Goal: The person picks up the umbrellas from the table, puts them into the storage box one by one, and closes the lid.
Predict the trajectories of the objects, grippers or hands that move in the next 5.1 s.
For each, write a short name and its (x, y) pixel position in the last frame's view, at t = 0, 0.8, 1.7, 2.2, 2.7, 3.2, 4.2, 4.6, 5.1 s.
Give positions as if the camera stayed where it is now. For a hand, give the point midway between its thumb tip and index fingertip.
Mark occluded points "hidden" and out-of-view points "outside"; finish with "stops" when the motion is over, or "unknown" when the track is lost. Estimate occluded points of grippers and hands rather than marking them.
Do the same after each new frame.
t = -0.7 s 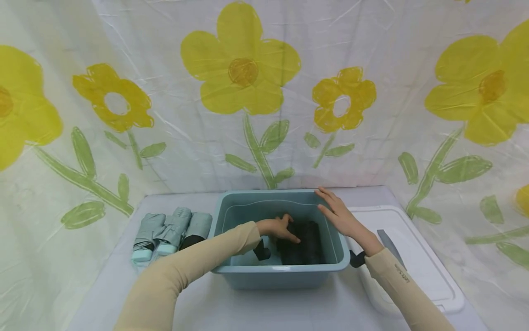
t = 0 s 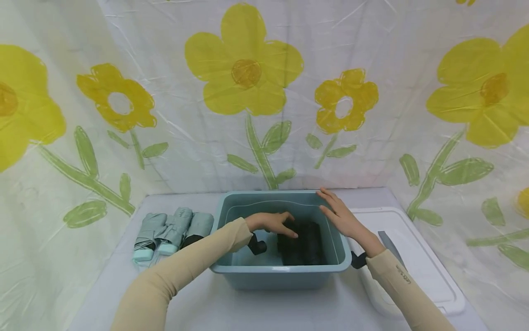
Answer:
left hand: (292, 228) (289, 220) (276, 205) (265, 200) (249, 197) (230, 194) (210, 205) (209, 213) (209, 223)

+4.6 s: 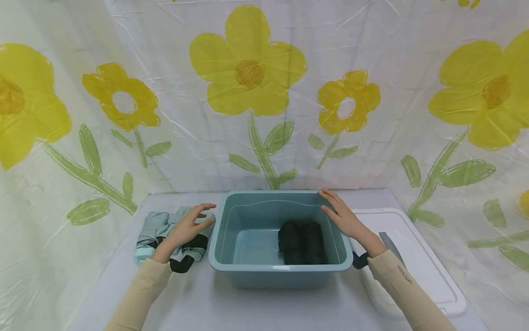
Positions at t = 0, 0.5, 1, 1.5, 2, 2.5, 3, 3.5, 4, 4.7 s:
left hand: (211, 212) (211, 222) (209, 228) (207, 233) (210, 232) (210, 230) (210, 229) (210, 225) (208, 221) (204, 214)

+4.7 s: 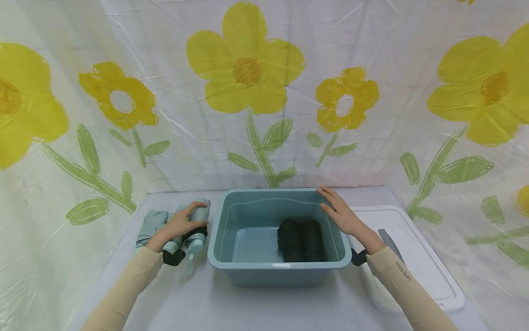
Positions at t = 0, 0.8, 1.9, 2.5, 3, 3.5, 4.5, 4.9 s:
light teal folded umbrella with black band: (198, 224) (197, 217) (205, 207) (213, 204) (224, 206) (238, 209) (260, 212) (266, 219)
left hand: (203, 213) (203, 204) (208, 194) (216, 191) (227, 193) (241, 194) (263, 198) (271, 204)

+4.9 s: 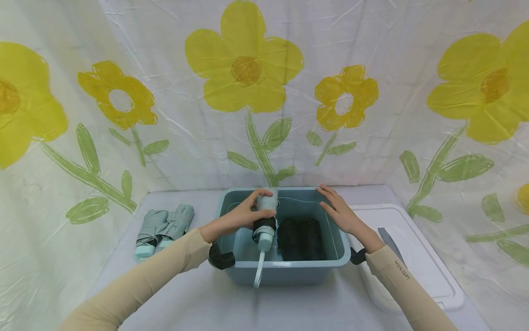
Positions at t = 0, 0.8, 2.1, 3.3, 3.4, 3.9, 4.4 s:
light teal folded umbrella with black band: (265, 218) (274, 221) (279, 236) stops
left hand: (270, 202) (281, 208) (283, 226) (280, 235) (280, 236) (279, 235) (275, 233)

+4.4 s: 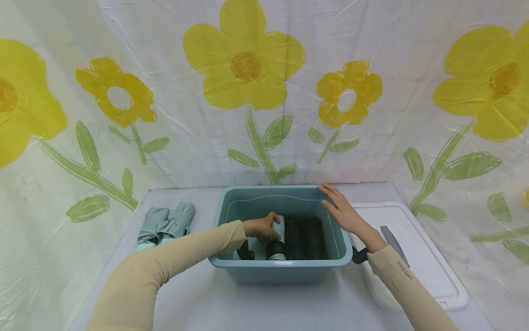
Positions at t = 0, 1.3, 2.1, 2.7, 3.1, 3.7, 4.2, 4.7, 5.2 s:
left hand: (276, 232) (277, 231) (276, 221) (270, 210) (262, 200) (244, 189) (231, 187) (219, 190) (210, 197)

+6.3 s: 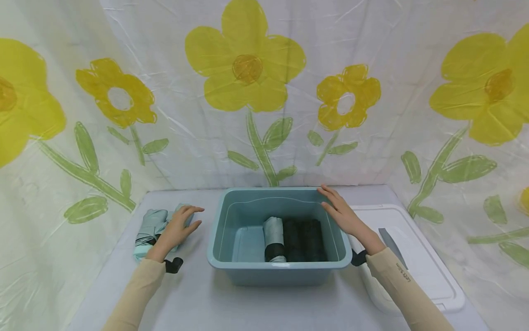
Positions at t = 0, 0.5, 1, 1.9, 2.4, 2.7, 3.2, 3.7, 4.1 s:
light teal folded umbrella: (176, 226) (176, 226) (176, 226) (177, 225) (175, 227) (175, 226) (180, 219) (187, 217) (190, 212)
left hand: (198, 216) (192, 221) (185, 223) (184, 227) (183, 226) (183, 223) (186, 213) (190, 207) (190, 202)

